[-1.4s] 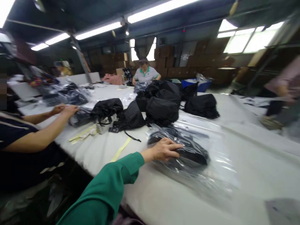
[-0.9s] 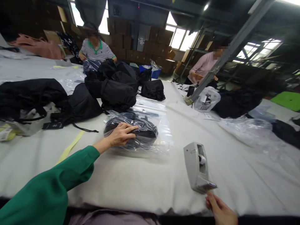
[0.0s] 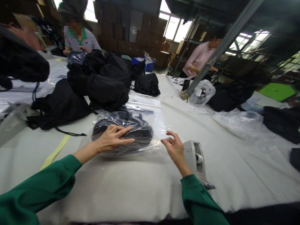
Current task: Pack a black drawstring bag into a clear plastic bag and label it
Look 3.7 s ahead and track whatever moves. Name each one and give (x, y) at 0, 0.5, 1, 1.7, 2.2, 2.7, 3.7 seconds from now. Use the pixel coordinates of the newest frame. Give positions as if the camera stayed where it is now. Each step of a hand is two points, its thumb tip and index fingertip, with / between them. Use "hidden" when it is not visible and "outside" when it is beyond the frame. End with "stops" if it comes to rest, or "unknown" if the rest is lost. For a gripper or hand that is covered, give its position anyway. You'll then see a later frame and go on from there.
black bag in clear plastic bag: (123, 133) (122, 132) (119, 136) (118, 134) (119, 131) (120, 131) (115, 129)
left hand: (120, 137)/(132, 138) (119, 137)/(133, 138) (119, 138)/(133, 137) (119, 139)/(132, 137) (119, 139)/(132, 137) (122, 138)/(131, 136) (99, 133)/(97, 135)
right hand: (162, 139)/(166, 132) (162, 135)/(165, 126) (139, 147)/(140, 151) (140, 134)/(142, 130) (141, 132)/(144, 125) (148, 121)/(148, 124) (125, 136)/(126, 126)

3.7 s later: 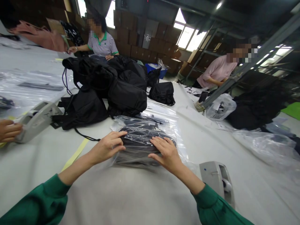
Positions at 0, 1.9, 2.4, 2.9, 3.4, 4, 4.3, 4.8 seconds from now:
black bag in clear plastic bag: (140, 142) hidden (142, 150) (143, 149) (130, 150) (129, 147) (130, 146) (133, 145)
right hand: (149, 152)/(150, 141) outside outside (220, 221)/(217, 219) (121, 155)/(125, 157) (124, 148)/(128, 150) (129, 142)/(134, 142) (129, 140)/(133, 142)

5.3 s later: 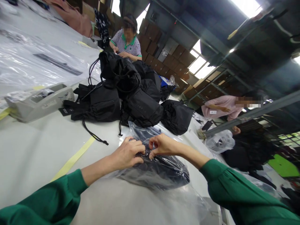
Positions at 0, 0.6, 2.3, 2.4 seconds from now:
black bag in clear plastic bag: (152, 164) (160, 165) outside outside
left hand: (143, 160)/(142, 155) (129, 165)/(137, 153) outside outside
right hand: (149, 159)/(151, 151) (147, 170)/(148, 152) unknown

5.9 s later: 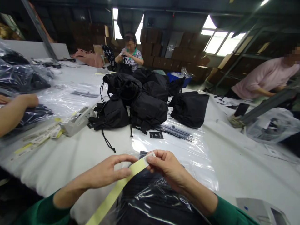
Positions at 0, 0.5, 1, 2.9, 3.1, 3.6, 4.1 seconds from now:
black bag in clear plastic bag: (157, 200) (157, 200) (157, 200) (157, 200) (166, 213) (160, 208) (165, 203)
yellow label backing strip: (120, 186) (144, 196) (124, 221) hidden hidden hidden hidden
white barcode label: (151, 157) (146, 182) (147, 182) (203, 185) (193, 171) (188, 177) (178, 170)
left hand: (130, 170)/(136, 160) (141, 170)/(147, 170) (143, 193)/(144, 181) (102, 175)/(106, 164) (149, 169)/(156, 163) (153, 180)/(158, 168) (161, 207)/(177, 197)
right hand: (147, 156)/(147, 161) (148, 179)/(148, 166) unknown

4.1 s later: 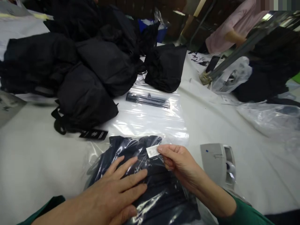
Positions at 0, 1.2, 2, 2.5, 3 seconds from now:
black bag in clear plastic bag: (143, 184) hidden (130, 173) (135, 182) (148, 224)
white barcode label: (153, 151) (136, 152) (139, 152) (140, 152) hidden
right hand: (158, 146)/(162, 156) (141, 149)/(148, 156) (139, 167)/(135, 151) (180, 162)/(171, 167) unknown

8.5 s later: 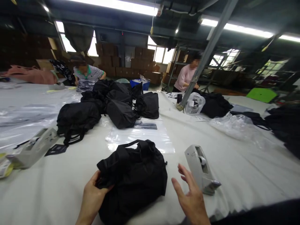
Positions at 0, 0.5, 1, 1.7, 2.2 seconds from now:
black drawstring bag: (134, 181) (137, 186) (142, 192) (144, 201) (144, 187)

